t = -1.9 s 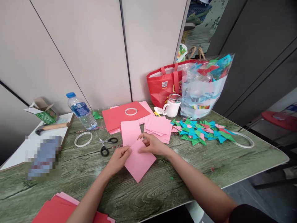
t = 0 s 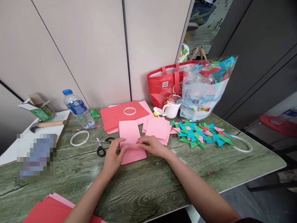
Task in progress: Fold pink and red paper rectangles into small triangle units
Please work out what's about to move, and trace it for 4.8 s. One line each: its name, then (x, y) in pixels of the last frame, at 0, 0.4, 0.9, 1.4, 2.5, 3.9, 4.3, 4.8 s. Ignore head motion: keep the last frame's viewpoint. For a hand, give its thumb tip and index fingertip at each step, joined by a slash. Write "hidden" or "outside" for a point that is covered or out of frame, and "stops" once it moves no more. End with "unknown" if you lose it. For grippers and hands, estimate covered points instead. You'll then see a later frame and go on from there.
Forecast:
pink paper sheet: (132, 142) (130, 148) (130, 148) (131, 152) (133, 152) stops
left hand: (126, 146)/(126, 143) (117, 139)/(113, 132) (121, 141)/(122, 135) (127, 148)/(125, 138) (127, 147)/(127, 140) stops
right hand: (138, 146)/(139, 149) (138, 155)/(137, 157) (138, 142)/(139, 142) (137, 143)/(135, 140) (138, 143)/(138, 140) stops

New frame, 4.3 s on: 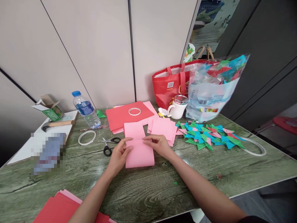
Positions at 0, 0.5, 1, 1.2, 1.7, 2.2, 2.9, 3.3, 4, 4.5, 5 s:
pink paper sheet: (140, 153) (140, 154) (141, 155) (141, 157) (141, 157) (141, 146) stops
left hand: (133, 147)/(133, 140) (133, 148)/(133, 140) (134, 148)/(134, 144) (135, 149)/(135, 144) (135, 149)/(135, 144) (133, 146)/(132, 138) (136, 148)/(136, 145) (136, 148)/(137, 146) (134, 146)/(135, 141) (133, 146)/(134, 145) (131, 146)/(129, 149)
right hand: (144, 142)/(142, 140) (144, 142)/(143, 140) (144, 143)/(142, 143) (143, 144)/(142, 146) (143, 145)/(142, 148) (147, 137)/(147, 141) (148, 136)/(147, 140) stops

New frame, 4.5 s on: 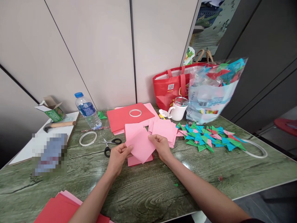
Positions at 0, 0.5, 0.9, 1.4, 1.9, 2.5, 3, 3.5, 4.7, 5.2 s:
pink paper sheet: (141, 146) (141, 146) (141, 145) (140, 144) (140, 144) (142, 141) (142, 140) (139, 146) (139, 139) (143, 143)
left hand: (134, 147)/(134, 146) (132, 147)/(130, 150) (131, 144)/(132, 145) (136, 147)/(139, 149) (140, 150)/(143, 156) (142, 151)/(146, 160) (145, 155)/(149, 157) (145, 155)/(147, 155) (131, 145)/(131, 143) (133, 146)/(134, 145)
right hand: (149, 137)/(148, 140) (149, 137)/(148, 140) (149, 137)/(148, 140) (150, 136)/(149, 139) (150, 136)/(149, 139) (152, 135)/(151, 138) (152, 134)/(151, 138) (149, 137)/(147, 140) (160, 134)/(157, 135) unknown

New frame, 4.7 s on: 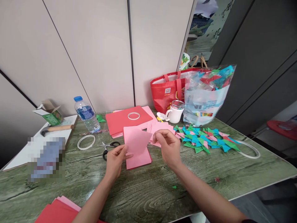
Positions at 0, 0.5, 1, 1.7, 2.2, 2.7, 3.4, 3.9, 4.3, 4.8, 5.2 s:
pink paper sheet: (138, 142) (142, 145) (142, 148) (139, 154) (135, 141) (138, 145) (164, 125) (165, 130) stops
pink paper sheet: (138, 159) (138, 159) (138, 159) (138, 159) (138, 159) (138, 159) (138, 159) (138, 159) (137, 148) (137, 145) (131, 144)
left hand: (130, 148)/(130, 146) (132, 149)/(133, 148) (135, 155)/(139, 151) (135, 158)/(140, 153) (128, 152)/(132, 146) (133, 157)/(138, 150) (142, 173)/(143, 156) (140, 162)/(143, 159) (137, 157)/(140, 158) (136, 155)/(137, 148) (118, 142)/(116, 136)

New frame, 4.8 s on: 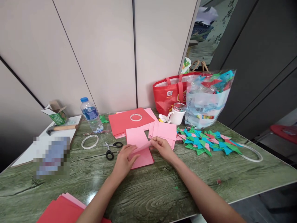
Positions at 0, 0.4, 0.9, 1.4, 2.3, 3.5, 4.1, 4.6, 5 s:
pink paper sheet: (139, 145) (135, 144) (142, 154) (143, 157) (143, 156) (143, 157) (142, 157) (144, 163) (144, 163)
left hand: (138, 154)/(139, 148) (121, 142)/(119, 136) (135, 152)/(130, 135) (135, 149)/(134, 142) (134, 149)/(133, 143) (135, 150)/(134, 145) (135, 150)/(135, 146) (138, 153)/(140, 150) (139, 153)/(140, 148)
right hand: (151, 142)/(150, 144) (153, 142)/(153, 142) (149, 146)/(149, 145) (147, 148)/(146, 142) (147, 148)/(146, 142) (148, 148)/(147, 142) (147, 149)/(145, 143) (145, 151)/(143, 152) (145, 152)/(144, 154)

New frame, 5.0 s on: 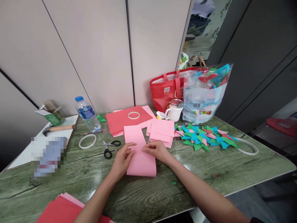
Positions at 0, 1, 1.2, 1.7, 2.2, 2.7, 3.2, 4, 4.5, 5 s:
pink paper sheet: (142, 161) (141, 153) (141, 147) (139, 148) (141, 147) (140, 148) (141, 149) (141, 147) (141, 145) (141, 143)
left hand: (136, 151)/(137, 146) (134, 148)/(131, 138) (140, 154)/(135, 141) (138, 152)/(138, 149) (139, 153)/(139, 148) (136, 150)/(137, 150) (132, 147)/(134, 147) (140, 153)/(142, 158) (145, 156)/(148, 160) (137, 150)/(138, 156)
right hand: (143, 149)/(142, 151) (147, 142)/(145, 145) (149, 139)/(147, 141) (148, 140)/(146, 141) (150, 138)/(148, 140) (149, 139)/(147, 142) (149, 139)/(147, 141) (150, 138)/(148, 140) stops

